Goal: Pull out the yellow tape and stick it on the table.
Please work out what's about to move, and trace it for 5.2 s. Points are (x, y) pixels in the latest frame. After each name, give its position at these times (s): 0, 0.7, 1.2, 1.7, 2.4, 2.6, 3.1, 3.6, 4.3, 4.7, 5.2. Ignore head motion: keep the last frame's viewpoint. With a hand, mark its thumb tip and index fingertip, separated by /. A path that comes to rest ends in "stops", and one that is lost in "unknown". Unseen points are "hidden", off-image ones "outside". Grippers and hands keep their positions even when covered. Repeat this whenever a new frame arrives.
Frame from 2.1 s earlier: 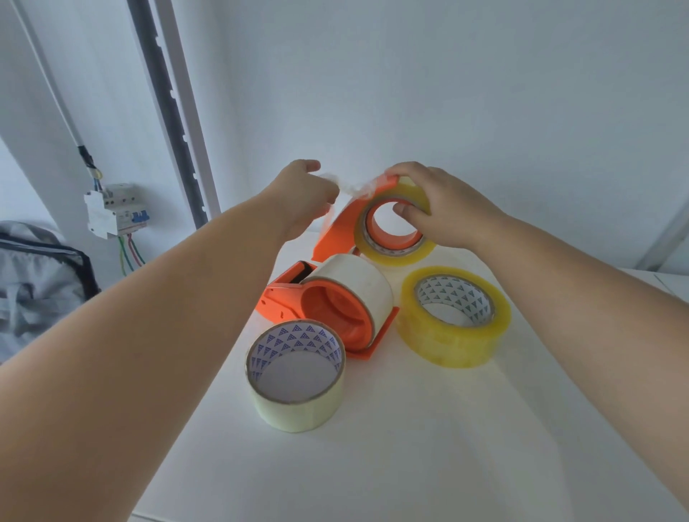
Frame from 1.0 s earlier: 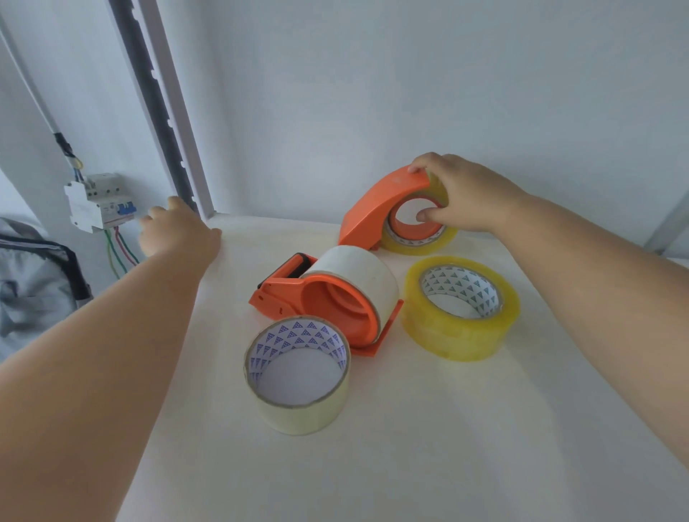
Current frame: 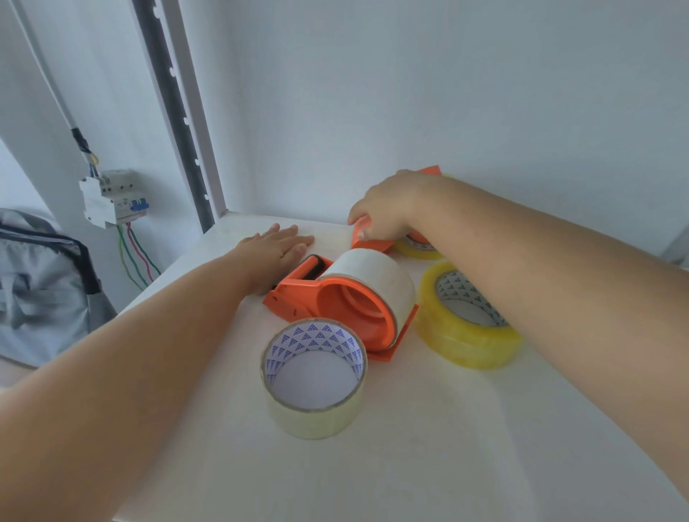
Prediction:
orange dispenser with thin yellow tape: (407, 221) (411, 225) (422, 222) (426, 221) (498, 230) (503, 231) (513, 235) (527, 239) (540, 224) (546, 225) (541, 232)
left hand: (302, 244)/(312, 233) (301, 251)/(309, 231) (301, 249)/(311, 232) (301, 245)/(311, 233) (300, 246)/(310, 233) (300, 246)/(310, 234) (300, 245)/(310, 233) (299, 244)/(311, 234) (300, 244)/(309, 233) (302, 235)/(306, 231) (280, 195)/(296, 201)
right hand: (356, 229)/(347, 216) (362, 241)/(366, 226) (364, 252)/(377, 234) (365, 255)/(374, 237) (437, 261)/(440, 247) (441, 261)/(445, 248) (454, 264)/(459, 249) (469, 271)/(475, 250) (456, 270)/(461, 255) (458, 257)/(450, 245) (430, 208)/(429, 207)

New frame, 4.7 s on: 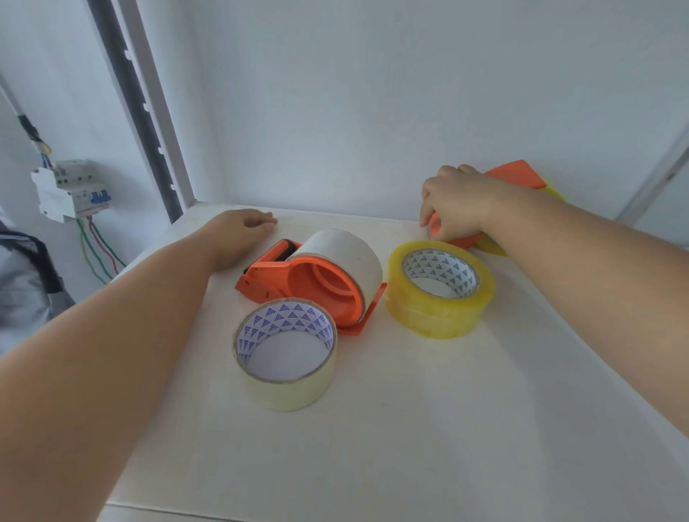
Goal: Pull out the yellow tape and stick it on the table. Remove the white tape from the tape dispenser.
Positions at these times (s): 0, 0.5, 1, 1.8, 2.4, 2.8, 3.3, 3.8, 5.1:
orange dispenser with black roller: (307, 283) (307, 283) (307, 283) (305, 278) (300, 266) (292, 254) (296, 268) (290, 250) (288, 196)
white tape roll: (339, 266) (339, 266) (339, 266) (339, 260) (328, 245) (318, 243) (297, 241) (293, 203) (285, 101)
left hand: (273, 222)/(278, 218) (247, 181)/(264, 187) (256, 263)/(266, 236) (266, 291)/(278, 235) (256, 260)/(259, 218) (302, 278)/(288, 190) (295, 290)/(267, 174) (293, 254)/(258, 154) (272, 111)/(245, 43)
right hand: (425, 239)/(418, 227) (393, 189)/(393, 189) (336, 273)/(338, 257) (345, 280)/(365, 230) (305, 259)/(328, 233) (310, 248)/(331, 218) (316, 260)/(314, 217) (311, 266)/(306, 232) (331, 263)/(344, 244)

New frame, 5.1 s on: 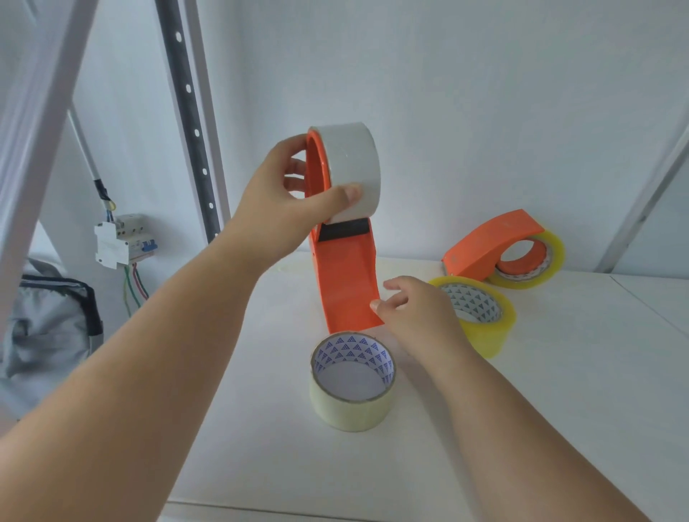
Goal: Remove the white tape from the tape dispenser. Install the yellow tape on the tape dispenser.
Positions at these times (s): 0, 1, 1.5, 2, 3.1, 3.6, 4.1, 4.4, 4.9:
orange dispenser with black roller: (340, 242) (322, 263) (314, 270) (315, 275) (318, 261) (315, 264) (316, 264) (313, 266) (309, 272)
white tape roll: (348, 172) (368, 218) (411, 310) (440, 377) (435, 382) stops
thick yellow tape roll: (474, 314) (474, 314) (474, 314) (474, 314) (474, 314) (463, 318) (435, 272) (404, 247) (347, 230)
left hand: (356, 184)/(325, 135) (362, 267)/(321, 164) (343, 264)/(300, 175) (346, 268)/(302, 179) (352, 248)/(306, 168) (346, 248)/(301, 172) (345, 249)/(301, 175) (343, 247)/(298, 172) (312, 222)/(291, 175)
right hand: (374, 296)/(381, 281) (384, 224)/(389, 235) (427, 336)/(441, 341) (449, 400)/(463, 407) (425, 300)/(432, 273) (429, 312)/(468, 259) (433, 245)/(458, 218) (402, 252)/(441, 182) (348, 278)/(390, 164)

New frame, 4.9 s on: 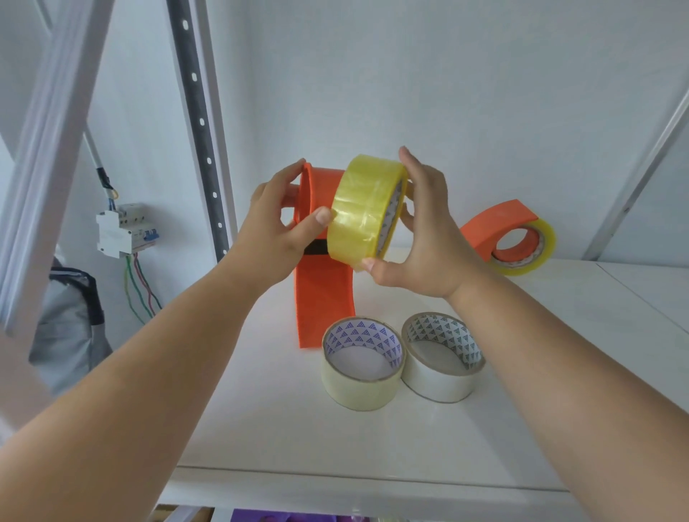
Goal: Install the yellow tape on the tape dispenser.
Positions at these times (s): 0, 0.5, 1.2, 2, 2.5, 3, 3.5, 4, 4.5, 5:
orange dispenser with black roller: (322, 256) (314, 256) (321, 272) (323, 286) (338, 290) (337, 286) (341, 280) (359, 281) (383, 281) (384, 281)
thick yellow tape roll: (367, 212) (341, 210) (309, 209) (314, 237) (321, 269) (318, 272) (322, 270) (354, 263) (389, 252) (396, 250)
left hand: (327, 207)/(302, 163) (316, 187)/(306, 165) (327, 189)/(343, 188) (333, 219)/(344, 220) (323, 247)/(314, 220) (311, 250)/(316, 218) (324, 224)/(320, 211) (347, 218)/(331, 214) (370, 221)/(357, 225) (358, 224)/(376, 197)
right hand: (361, 261)/(399, 153) (347, 268)/(361, 167) (336, 266)/(326, 183) (329, 231)/(334, 192) (331, 283)/(332, 223) (355, 271)/(351, 227) (388, 255)/(384, 232) (398, 269)/(390, 239) (409, 280)/(401, 251) (409, 284)/(405, 256)

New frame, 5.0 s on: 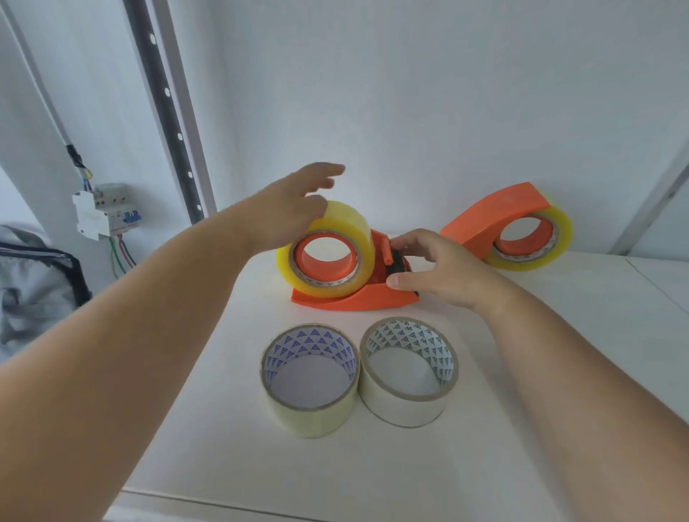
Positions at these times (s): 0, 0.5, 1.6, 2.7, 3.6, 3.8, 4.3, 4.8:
thick yellow tape roll: (326, 252) (327, 251) (342, 251) (332, 254) (338, 247) (333, 247) (343, 251) (343, 249)
left hand: (326, 211)/(350, 179) (354, 214)/(340, 202) (366, 211)/(351, 201) (353, 205)/(371, 202) (359, 198)/(346, 192) (348, 195)/(335, 194) (367, 193)/(358, 202) (371, 237)/(364, 199)
right hand: (387, 280)/(386, 247) (383, 279)/(383, 250) (393, 247)/(390, 247) (391, 262)/(389, 252) (388, 274)/(395, 258) (382, 267)/(390, 243) (386, 254)/(385, 239) (386, 276)/(382, 238)

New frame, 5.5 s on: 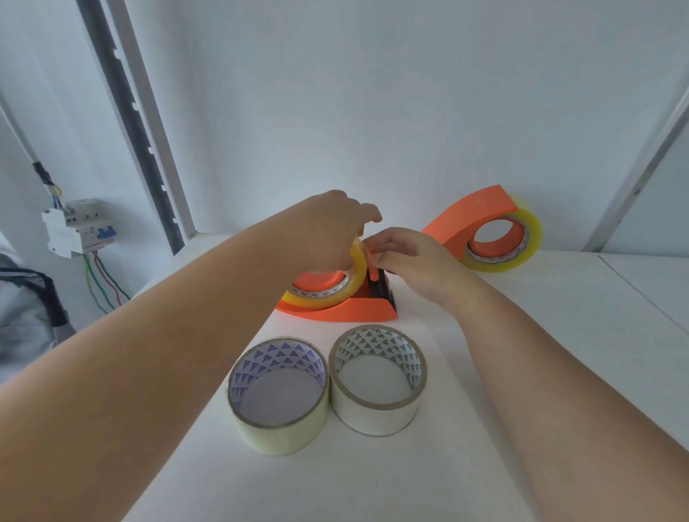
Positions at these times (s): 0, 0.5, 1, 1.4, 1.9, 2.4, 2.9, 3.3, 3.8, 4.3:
left hand: (356, 252)/(384, 205) (362, 265)/(363, 209) (355, 266)/(348, 231) (357, 268)/(355, 234) (353, 265)/(357, 237) (351, 259)/(355, 232) (357, 272)/(365, 232) (353, 273)/(353, 232) (351, 271)/(350, 232) (354, 266)/(358, 229)
right hand: (367, 256)/(359, 252) (374, 263)/(364, 266) (366, 248)/(362, 251) (370, 262)/(369, 271) (375, 276)/(375, 286) (371, 287)/(377, 273) (368, 286)/(370, 282) (367, 275)/(366, 281) stops

